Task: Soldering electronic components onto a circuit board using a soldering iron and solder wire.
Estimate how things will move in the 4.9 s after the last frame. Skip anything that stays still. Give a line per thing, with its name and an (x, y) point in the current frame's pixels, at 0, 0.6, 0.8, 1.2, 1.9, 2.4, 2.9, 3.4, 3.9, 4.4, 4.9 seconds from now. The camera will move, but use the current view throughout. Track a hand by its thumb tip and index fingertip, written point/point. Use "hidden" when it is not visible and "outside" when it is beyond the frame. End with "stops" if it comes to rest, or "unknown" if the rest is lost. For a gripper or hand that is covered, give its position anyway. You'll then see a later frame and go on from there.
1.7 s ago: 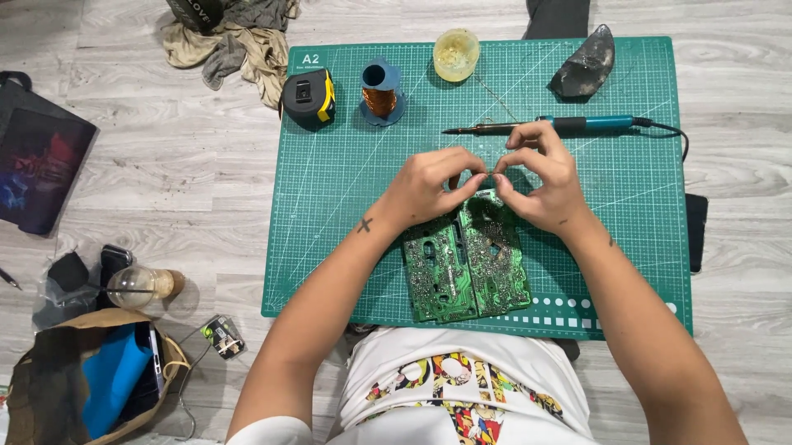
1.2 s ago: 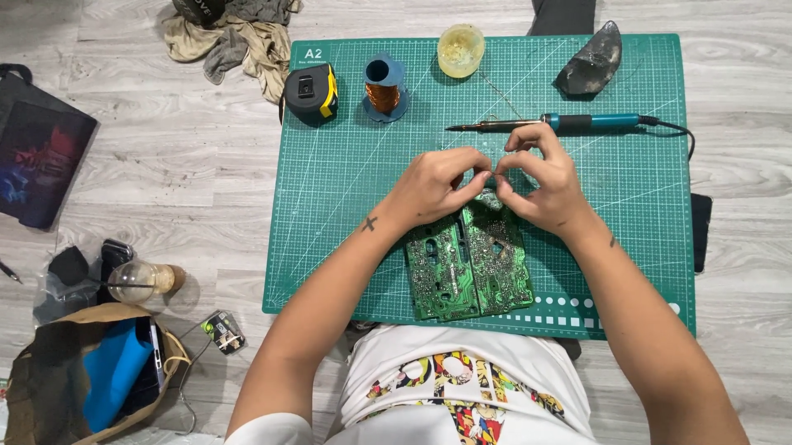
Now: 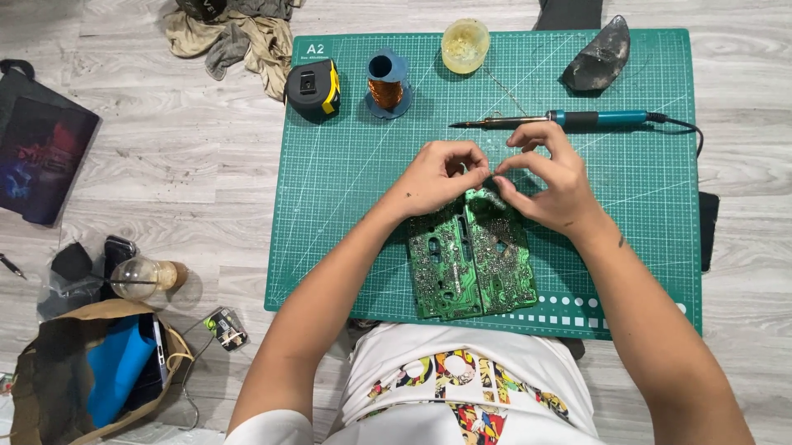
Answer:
left hand: (482, 172)/(483, 178) (479, 175)/(482, 187) (479, 176)/(484, 188) (486, 178)/(486, 191) (488, 174)/(494, 172) (492, 179)/(493, 175) (492, 174)/(494, 174) (492, 178)/(496, 170) (489, 173)/(494, 169) (486, 166)/(491, 163) (474, 157)/(479, 154)
right hand: (496, 173)/(500, 169) (500, 176)/(497, 176) (499, 177)/(500, 176) (502, 177)/(506, 180) (507, 172)/(512, 174) (504, 176)/(510, 178) (508, 174)/(508, 177) (508, 169)/(507, 172) (505, 170)/(506, 168) (509, 164)/(508, 165) (516, 159)/(518, 160)

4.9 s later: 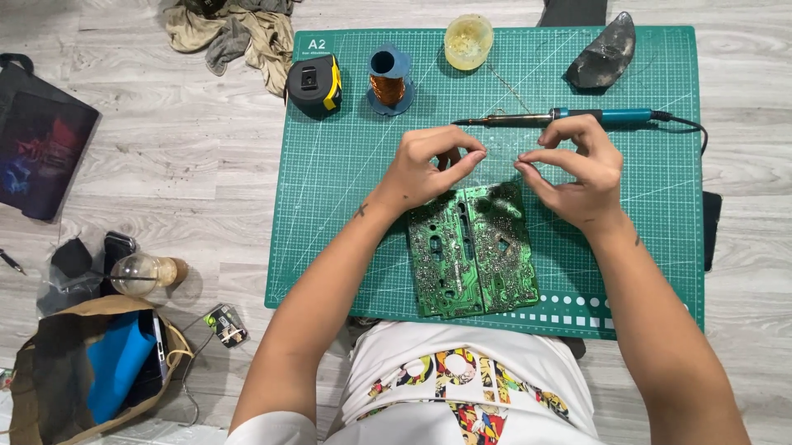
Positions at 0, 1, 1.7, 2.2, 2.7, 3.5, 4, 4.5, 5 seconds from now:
left hand: (479, 152)/(484, 149) (469, 143)/(477, 142) (471, 144)/(477, 134) (487, 163)/(494, 153) (492, 167)/(500, 159) (494, 163)/(497, 161) (493, 160)/(492, 162) (489, 162)/(491, 156) (489, 160)/(498, 144)
right hand: (522, 154)/(525, 156) (527, 140)/(533, 137) (526, 145)/(526, 150) (514, 157)/(511, 160) (512, 162)/(514, 159) (503, 162)/(506, 161) (502, 166)/(504, 165) (507, 165)/(504, 155) (510, 164)/(507, 163)

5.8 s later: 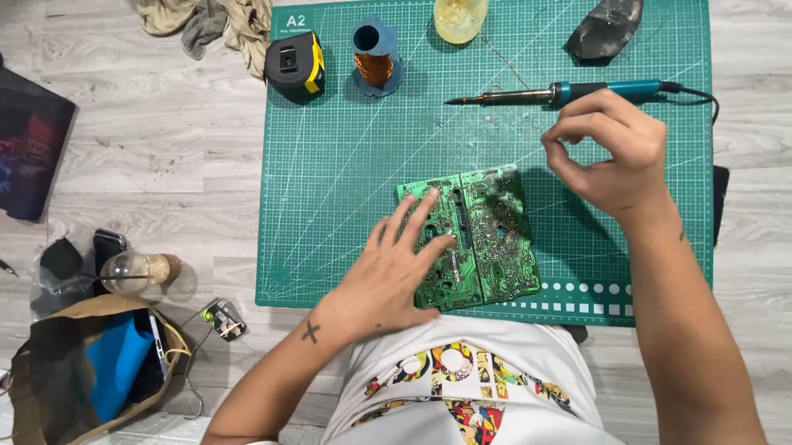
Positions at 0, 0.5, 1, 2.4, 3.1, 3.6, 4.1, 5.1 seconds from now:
green circuit board: (468, 237) (451, 198) (486, 192) stops
short thin wire: (541, 137) (534, 150) (512, 143) (497, 145) (500, 152) (501, 143) (495, 149) (491, 144)
left hand: (435, 314)/(448, 239) (372, 238)/(402, 174) (468, 122)/(485, 92) (485, 147)/(494, 139) (490, 154)/(496, 147) (486, 152)/(485, 151) (481, 149)/(486, 148) (475, 143)/(482, 138)
right hand: (548, 139)/(551, 133) (539, 150)/(546, 148) (521, 130)/(521, 139) (510, 136)/(504, 142) (516, 139)/(509, 148) (515, 139)/(514, 139) (506, 143)/(506, 147) (510, 148)/(512, 134)

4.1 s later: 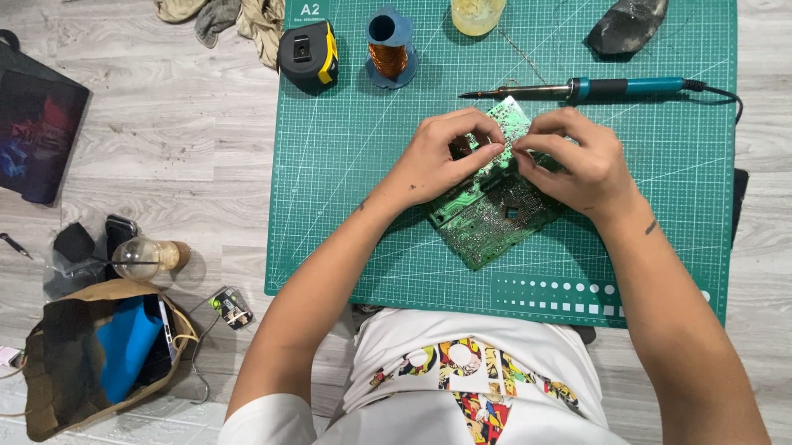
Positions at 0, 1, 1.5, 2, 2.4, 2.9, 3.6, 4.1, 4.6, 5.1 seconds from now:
right hand: (520, 141)/(520, 145) (524, 145)/(527, 132) (517, 148)/(515, 149) (515, 146)/(516, 147) (516, 147)/(514, 150) (514, 147)/(516, 151) (514, 143)/(516, 136) (518, 137)/(517, 141) (530, 131)/(538, 117) (517, 136)/(511, 139)

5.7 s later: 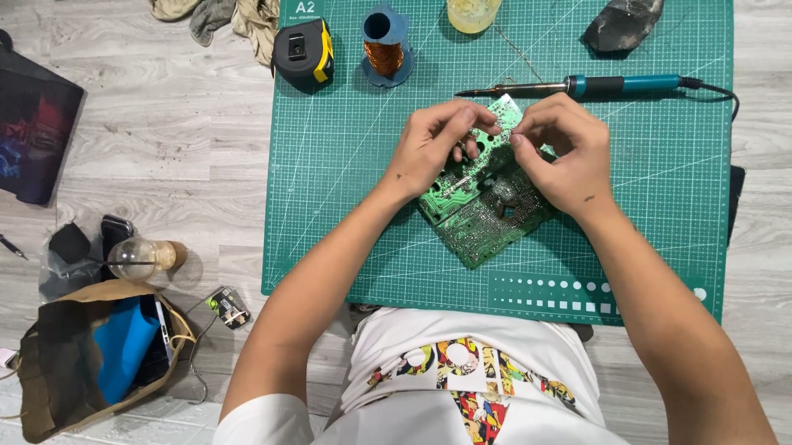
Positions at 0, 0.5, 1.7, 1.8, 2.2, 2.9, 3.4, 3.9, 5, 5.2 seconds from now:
green circuit board: (494, 184) (494, 184) (468, 203) (471, 201) (474, 196) (485, 204) stops
teal soldering iron: (574, 87) (574, 87) (574, 87) (574, 87) (574, 87) (675, 72) (645, 112) (628, 112) stops
short thin wire: (509, 135) (509, 136) hidden hidden hidden (477, 159) (475, 166) stops
left hand: (470, 107)/(492, 119) (493, 141)/(499, 134) (430, 166)/(436, 153) (442, 150)/(443, 151) (423, 157)/(424, 149) (467, 158)/(464, 159) (463, 167)/(463, 165) (463, 168)/(463, 168) (466, 167)/(469, 163) (469, 167)/(470, 165)
right hand: (515, 129)/(515, 131) (516, 133)/(515, 132) (465, 299)/(505, 281) (467, 303)/(493, 278) (610, 127)/(627, 69) (729, 50)/(746, 44) (636, 97)/(637, 105) (605, 101)/(608, 105) stops

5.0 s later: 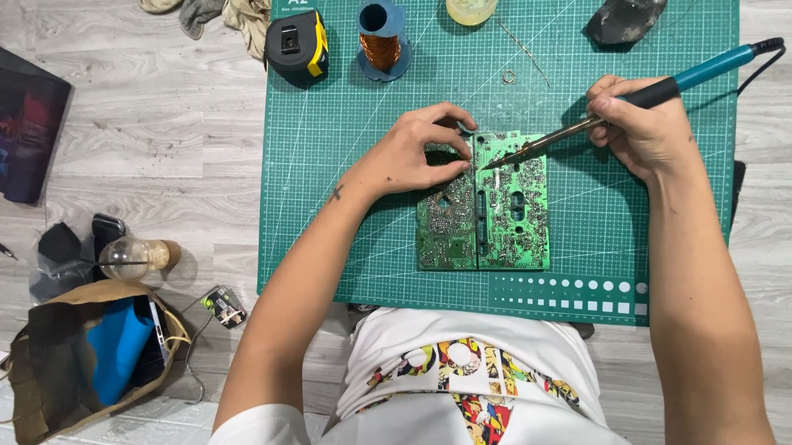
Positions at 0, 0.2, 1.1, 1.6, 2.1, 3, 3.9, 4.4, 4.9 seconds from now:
left hand: (463, 165)/(466, 161) (466, 165)/(467, 162) (453, 142)/(452, 139) (443, 123)/(446, 120) (443, 118)/(443, 117) (254, 137)/(222, 203) (299, 130)/(289, 149) (267, 285)/(251, 292) (410, 115)/(425, 88)
right hand: (597, 102)/(601, 105) (598, 97)/(601, 101) (602, 93)/(589, 104) (597, 94)/(584, 102) stops

